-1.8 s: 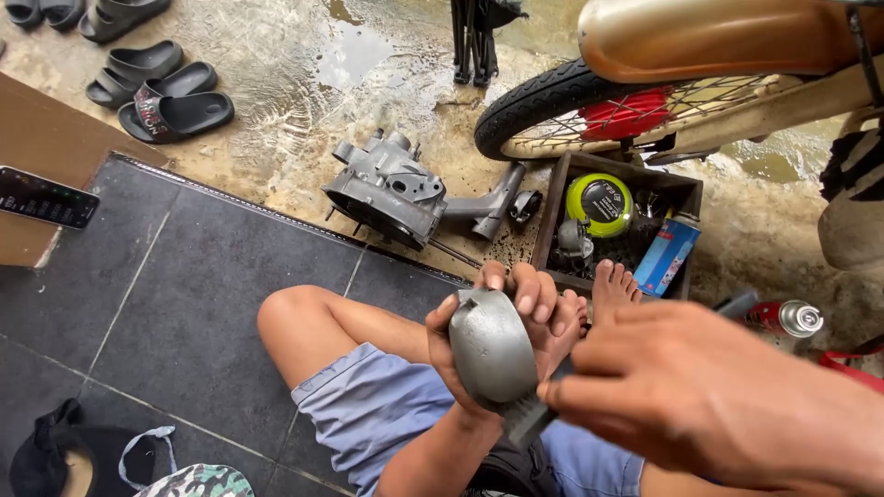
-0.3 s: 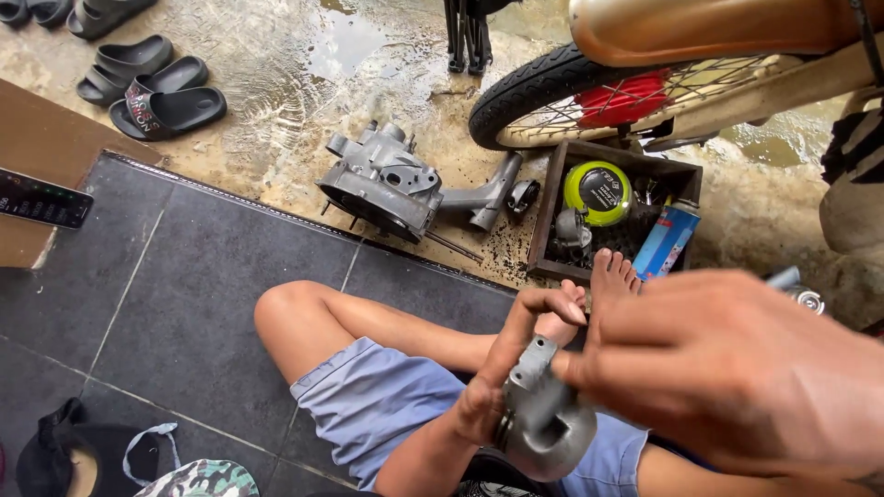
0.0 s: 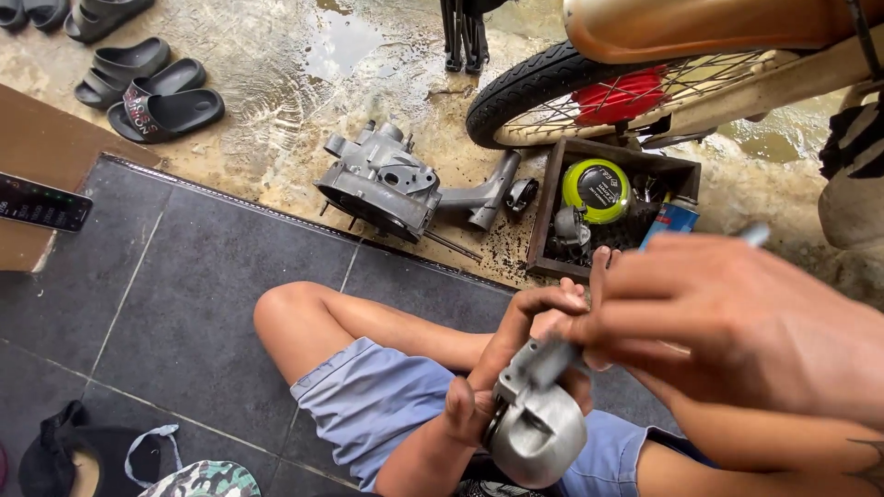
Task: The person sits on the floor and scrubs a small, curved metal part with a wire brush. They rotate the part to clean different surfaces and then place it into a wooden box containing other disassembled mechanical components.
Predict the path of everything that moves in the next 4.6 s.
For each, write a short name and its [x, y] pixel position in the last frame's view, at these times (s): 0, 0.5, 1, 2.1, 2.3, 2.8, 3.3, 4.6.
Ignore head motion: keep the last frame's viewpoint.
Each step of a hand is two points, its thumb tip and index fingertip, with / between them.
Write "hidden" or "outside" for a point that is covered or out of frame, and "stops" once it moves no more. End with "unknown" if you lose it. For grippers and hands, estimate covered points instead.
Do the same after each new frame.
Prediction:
curved silver metal cover: [535, 421] [520, 409] [554, 414] [557, 397] [559, 397] [560, 394] [559, 385] [554, 380]
gray wire brush: [555, 360] [547, 324] [541, 379] [544, 327] [539, 350] [541, 366] [537, 355] [545, 381]
left hand: [462, 385]/[572, 316] [440, 377]/[557, 288] [526, 461]/[574, 290] [553, 409]/[564, 286] [557, 410]/[569, 293] [555, 408]/[561, 284] [557, 399]/[559, 278] [562, 403]/[555, 278]
right hand: [589, 353]/[570, 344] [584, 334]/[576, 315] [585, 377]/[576, 329] [592, 344]/[589, 330] [590, 346]/[571, 350] [589, 362]/[554, 372] [585, 352]/[566, 359] [581, 373]/[587, 379]

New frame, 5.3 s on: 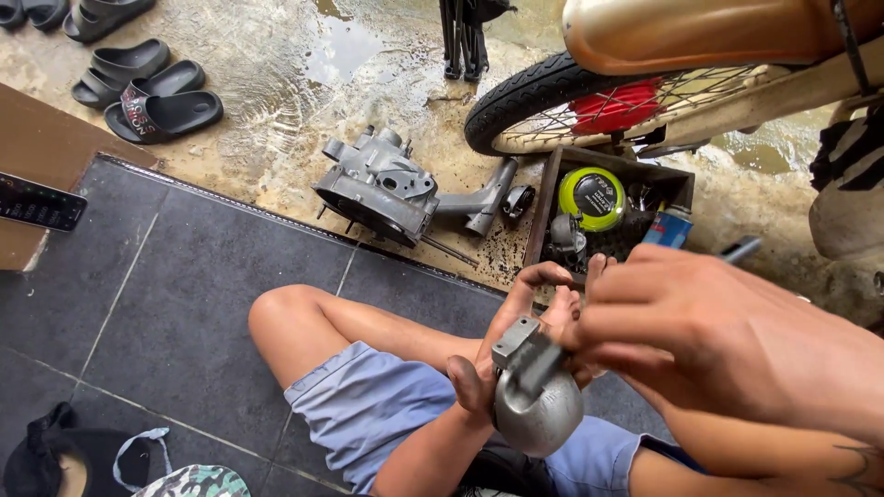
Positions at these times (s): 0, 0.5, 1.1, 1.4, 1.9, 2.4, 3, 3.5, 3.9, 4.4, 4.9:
curved silver metal cover: [536, 395] [506, 359] [505, 346] [496, 339] [500, 339] [516, 352] [515, 341] [538, 337] [529, 333] [527, 345] [510, 342]
gray wire brush: [547, 366] [543, 318] [534, 404] [520, 376] [516, 386] [525, 411] [538, 371] [541, 387] [546, 324] [544, 325] [534, 319]
left hand: [452, 365]/[565, 282] [456, 299]/[515, 272] [481, 281]/[531, 286] [481, 270]/[527, 278] [492, 271]/[536, 286] [512, 281]/[551, 297] [492, 272]/[509, 286] [509, 281]/[513, 289] [495, 274]/[500, 281] [498, 275]/[525, 288] [499, 268]/[540, 284]
right hand: [580, 364]/[564, 356] [581, 334]/[567, 313] [564, 395]/[560, 390] [568, 360]/[547, 356] [579, 386]/[533, 374] [591, 397]/[548, 396] [592, 371]/[542, 354] [617, 395]/[595, 384] [589, 350]/[563, 316] [578, 340]/[575, 322] [589, 308]/[555, 306]

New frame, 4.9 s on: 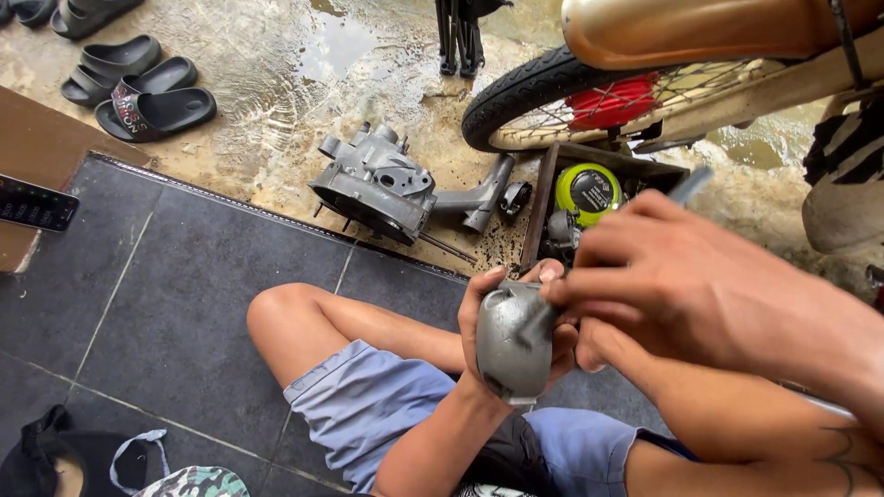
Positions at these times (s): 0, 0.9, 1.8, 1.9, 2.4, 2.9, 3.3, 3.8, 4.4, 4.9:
gray wire brush: [539, 319] [531, 383] [536, 392] [533, 322] [529, 386] [538, 358] [547, 398] [539, 327] [551, 354] [547, 298]
right hand: [593, 307]/[559, 306] [554, 384]/[530, 362] [537, 397]/[586, 359] [555, 338]/[556, 298] [532, 392]/[566, 355] [552, 379]/[562, 347] [559, 407]/[556, 357] [564, 344]/[573, 303] [566, 354]/[558, 325] [569, 305]/[584, 278]

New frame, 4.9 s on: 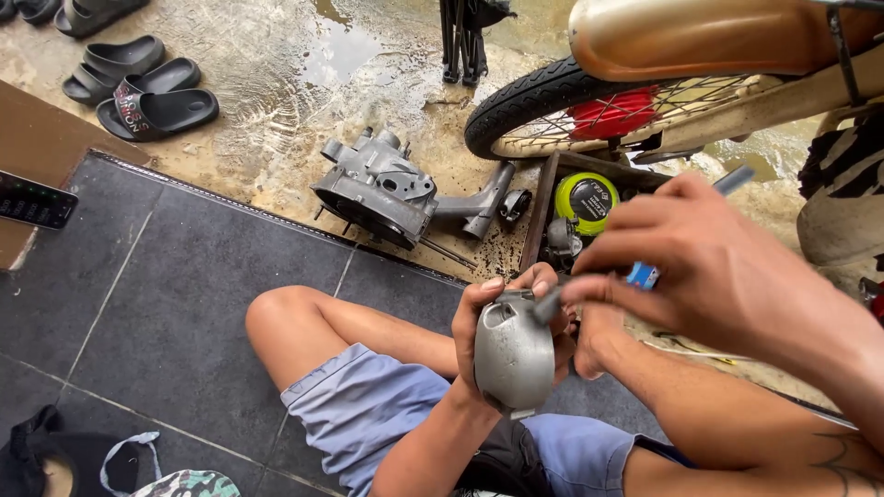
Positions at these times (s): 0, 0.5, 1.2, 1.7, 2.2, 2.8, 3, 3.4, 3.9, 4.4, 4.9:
gray wire brush: [551, 302] [543, 320] [544, 320] [546, 355] [533, 335] [532, 352] [537, 330] [532, 314] [537, 303] [530, 324] [540, 380]
left hand: [500, 278]/[538, 296] [503, 283]/[540, 298] [504, 277]/[542, 293] [499, 276]/[538, 295] [490, 274]/[523, 291] [496, 274]/[527, 289] [495, 273]/[529, 290] [488, 270]/[523, 285] [496, 273]/[524, 287] stops
right hand: [574, 309]/[587, 283] [561, 326]/[563, 308] [564, 330]/[564, 306] [559, 354]/[560, 338] [559, 342]/[572, 324] [548, 352]/[558, 331] [553, 337]/[569, 323] [553, 317]/[588, 304] [553, 313]/[583, 296] [548, 327]/[575, 318] [550, 378]/[545, 348]

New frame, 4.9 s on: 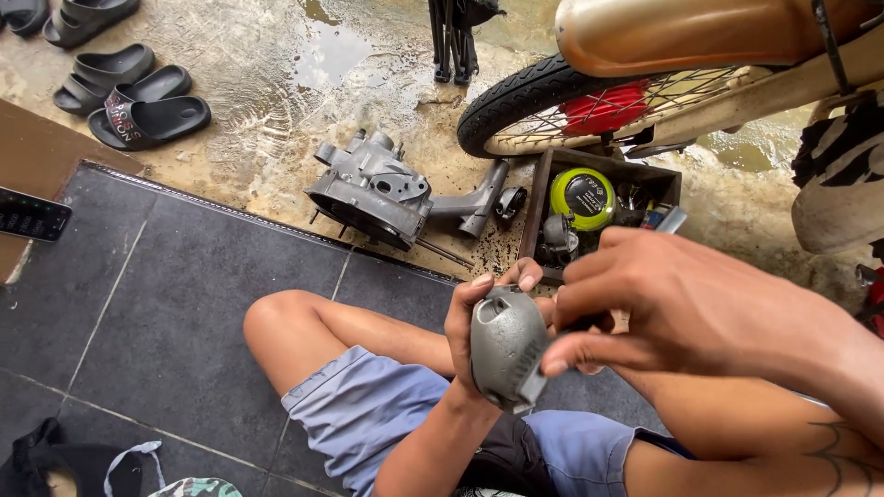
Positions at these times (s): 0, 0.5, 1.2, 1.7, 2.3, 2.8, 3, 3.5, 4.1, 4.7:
curved silver metal cover: [508, 347] [505, 342] [493, 331] [482, 326] [478, 320] [482, 324] stops
gray wire brush: [537, 380] [530, 383] [518, 375] [514, 361] [506, 344] [506, 359] [517, 358] [519, 350] [506, 349] [516, 361]
left hand: [485, 277]/[521, 292] [483, 272]/[520, 287] [461, 275]/[498, 282] [453, 277]/[491, 284] [444, 277]/[486, 275] [453, 278]/[492, 283] [453, 278]/[492, 286] stops
right hand: [547, 377]/[542, 347] [545, 382]/[549, 348] [530, 363]/[565, 335] [525, 363]/[569, 339] [524, 339]/[568, 326] [521, 353]/[560, 332] [534, 351]/[571, 342] [544, 350]/[562, 350] [532, 353]/[563, 356] [537, 352]/[594, 351]

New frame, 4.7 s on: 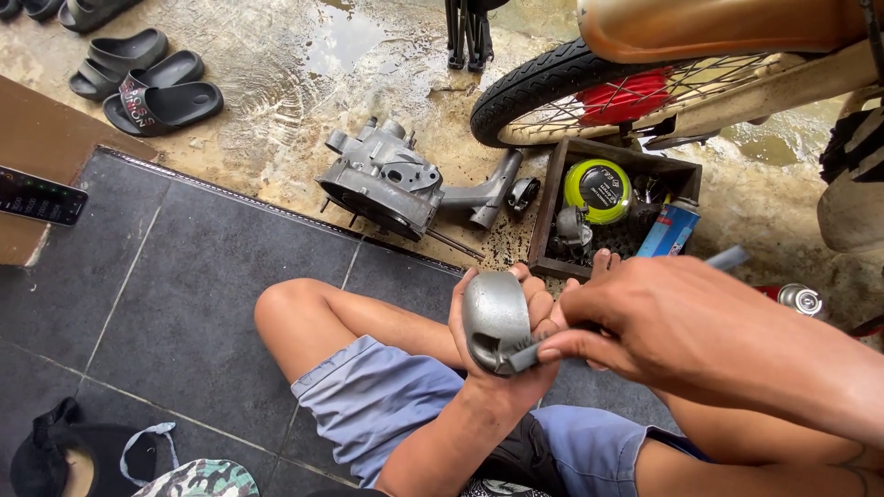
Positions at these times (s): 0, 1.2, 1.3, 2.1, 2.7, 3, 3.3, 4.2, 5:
curved silver metal cover: [496, 320] [535, 333] [528, 332] [510, 359] [514, 389] [537, 409] [533, 408] [568, 394] [546, 402]
gray wire brush: [529, 355] [550, 392] [552, 320] [555, 396] [562, 411] [539, 346] [546, 334] [546, 356] [550, 335]
left hand: [470, 270]/[512, 280] [502, 273]/[505, 284] [490, 272]/[496, 278] [473, 322]/[490, 307] [480, 357]/[513, 321] [491, 375]/[546, 303] [468, 394]/[549, 294] [593, 423]/[589, 298] [524, 438]/[559, 279]
right hand: [551, 346]/[610, 347] [560, 382]/[602, 345] [578, 331]/[623, 308] [572, 408]/[557, 357] [581, 418]/[620, 372] [562, 347]/[600, 338] [573, 332]/[607, 308] [576, 353]/[602, 352] [573, 341]/[593, 331]

